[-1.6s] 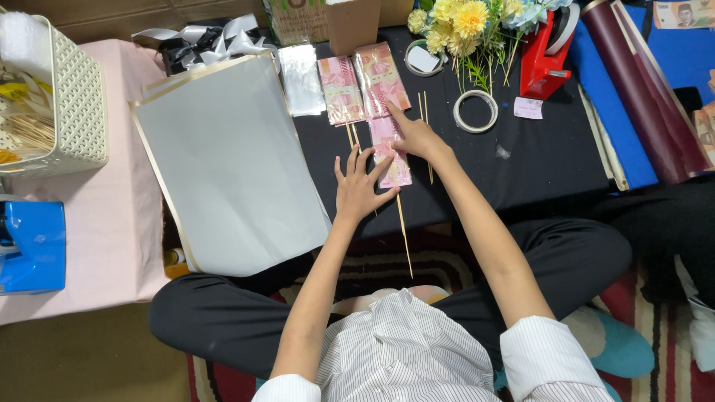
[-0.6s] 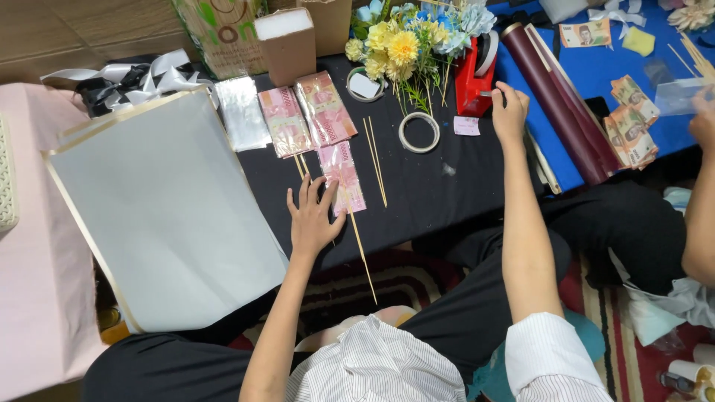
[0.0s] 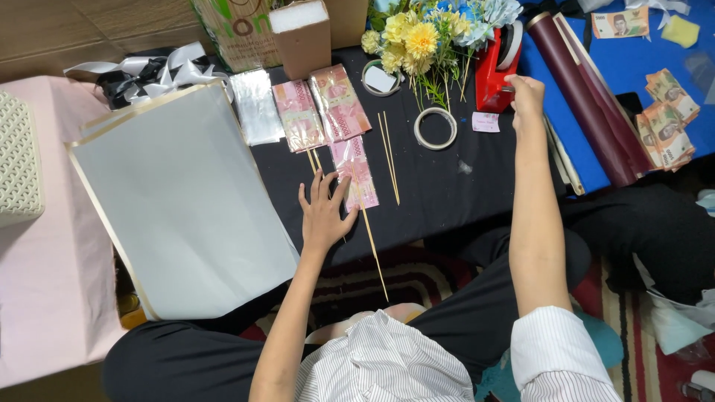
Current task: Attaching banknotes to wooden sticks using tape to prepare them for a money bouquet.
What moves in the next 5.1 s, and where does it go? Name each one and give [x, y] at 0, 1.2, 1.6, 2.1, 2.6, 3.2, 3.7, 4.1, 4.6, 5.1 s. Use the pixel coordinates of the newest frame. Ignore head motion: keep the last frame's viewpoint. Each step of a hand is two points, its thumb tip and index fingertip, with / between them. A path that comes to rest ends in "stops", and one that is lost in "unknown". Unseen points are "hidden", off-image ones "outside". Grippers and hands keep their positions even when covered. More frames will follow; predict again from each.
left hand: [358, 207]/[350, 178] [371, 215]/[350, 177] [370, 216]/[349, 178] [370, 215]/[349, 178] [370, 215]/[349, 178] [369, 215]/[347, 177] [368, 215]/[347, 177] [367, 214]/[347, 177] [355, 200]/[346, 176] [342, 191]/[331, 167]
right hand: [506, 74]/[508, 75] [408, 166]/[402, 164] [367, 192]/[348, 172] [363, 189]/[343, 157] [359, 188]/[337, 152] [355, 194]/[345, 147] [363, 190]/[351, 147] [363, 193]/[355, 146] [382, 230]/[384, 229] [376, 263]/[383, 271]

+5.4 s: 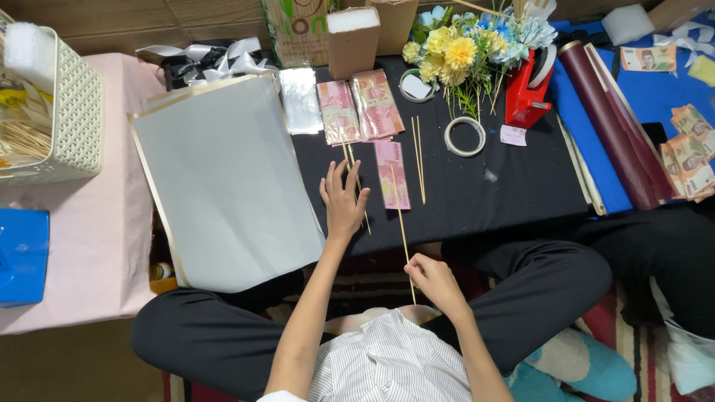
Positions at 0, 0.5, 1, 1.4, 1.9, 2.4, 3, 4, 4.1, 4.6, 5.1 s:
pink banknote taped to a wooden stick: [393, 181] [376, 140] [340, 120] stops
pink banknote in clear sleeve: hidden hidden hidden hidden hidden hidden [377, 106] [377, 106] [377, 106] [378, 105] [394, 161]
pair of short wooden sticks: [419, 160] [419, 160] [419, 160] [419, 160] [417, 153] [425, 148] [437, 145] [422, 122] [423, 125] [429, 137] [435, 148]
left hand: [370, 187]/[360, 162] [357, 184]/[351, 159] [342, 182]/[341, 160] [344, 182]/[345, 163] [348, 178]/[352, 166] [351, 177]/[353, 167] [352, 176]/[353, 166] [361, 172]/[356, 160] [362, 172]/[355, 159] [367, 173]/[355, 159] [361, 173]/[367, 160]
right hand: [410, 271]/[409, 279] [392, 231]/[391, 238] [359, 195]/[359, 197] [357, 193]/[361, 191] [410, 169]/[415, 169] [426, 167]/[432, 171] [433, 161]/[440, 161] [403, 127]/[409, 122] [390, 122]/[400, 112] [394, 116]/[400, 114] [414, 152]/[402, 152]

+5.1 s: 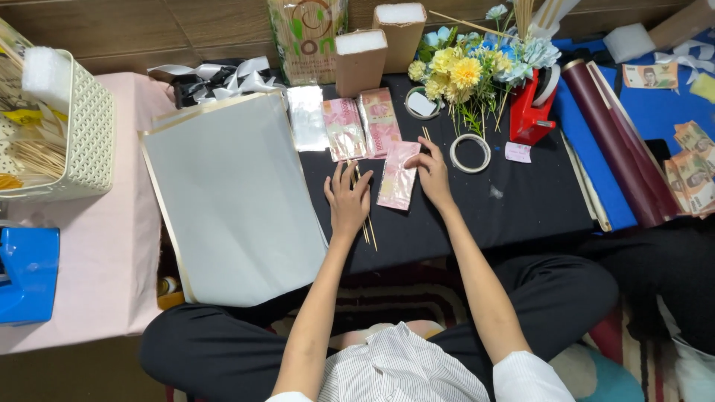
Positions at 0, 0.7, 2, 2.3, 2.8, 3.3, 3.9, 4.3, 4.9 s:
thin wooden skewer: hidden hidden hidden hidden outside [426, 215] [408, 226] [409, 228] [437, 195]
left hand: [366, 187]/[371, 174] [364, 196]/[371, 185] [390, 189]/[382, 163] [392, 189]/[380, 165] [390, 191]/[378, 169] [376, 188]/[376, 175] [389, 205]/[388, 190] stops
right hand: [418, 165]/[406, 166] [402, 196]/[405, 183] outside outside outside [430, 179]/[427, 163] [416, 195]/[414, 187] [412, 217]/[425, 220] [438, 191]/[439, 195]

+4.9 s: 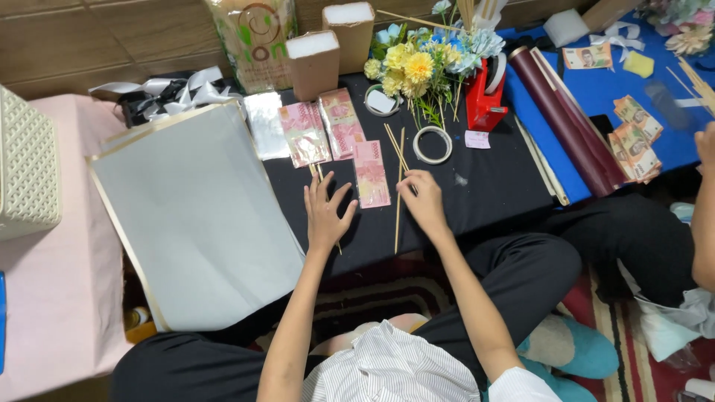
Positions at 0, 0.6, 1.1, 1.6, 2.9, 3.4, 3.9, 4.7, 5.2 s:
thin wooden skewer: [399, 190] outside outside hidden hidden hidden hidden hidden hidden
long wooden skewer: hidden hidden hidden hidden [393, 194] [379, 242] stops
left hand: [357, 202]/[349, 186] [360, 214]/[352, 194] [361, 210]/[351, 189] [362, 211]/[354, 190] [360, 212]/[356, 196] [364, 215]/[364, 196] [352, 203]/[350, 191] [369, 217]/[370, 202] [380, 224]/[371, 199]
right hand: [400, 186]/[401, 189] outside outside outside [394, 142]/[385, 136] [377, 202]/[373, 190] [375, 206]/[376, 196] stops

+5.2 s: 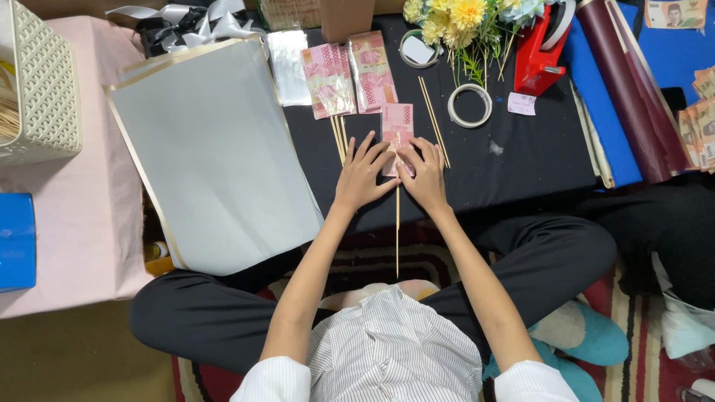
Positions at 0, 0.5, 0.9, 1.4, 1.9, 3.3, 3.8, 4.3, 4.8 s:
right hand: [396, 165]/[399, 152] [395, 164]/[401, 148] [465, 137]/[460, 129] [552, 63]/[555, 54] [551, 49]/[552, 56] [399, 133]/[383, 104] [399, 130]/[383, 101] [390, 132]/[379, 98] [396, 133]/[392, 90]

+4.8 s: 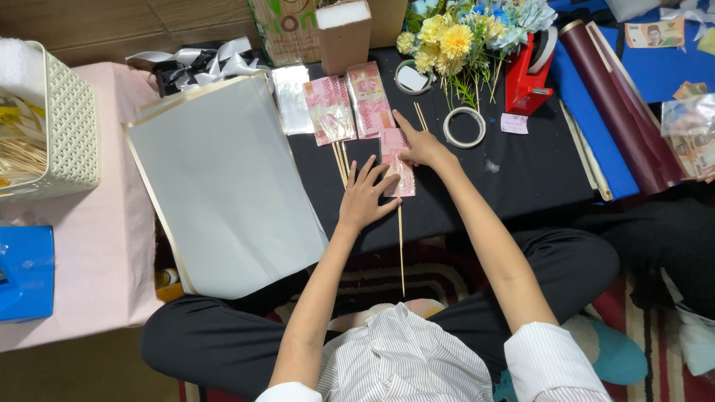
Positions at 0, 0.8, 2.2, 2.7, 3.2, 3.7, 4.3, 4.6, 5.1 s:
left hand: [401, 201]/[396, 178] [390, 192]/[390, 176] [403, 202]/[392, 176] [402, 204]/[389, 175] [402, 205]/[389, 175] [403, 205]/[390, 175] [399, 200]/[388, 175] [387, 186]/[390, 170] [343, 166]/[335, 142]
right hand: [400, 157]/[395, 116] [541, 90]/[545, 77] [471, 143]/[466, 140] [404, 182]/[390, 148] [396, 181]/[384, 145] [393, 180]/[381, 139] [401, 183]/[390, 139] [417, 191]/[414, 177] [396, 259]/[406, 261]

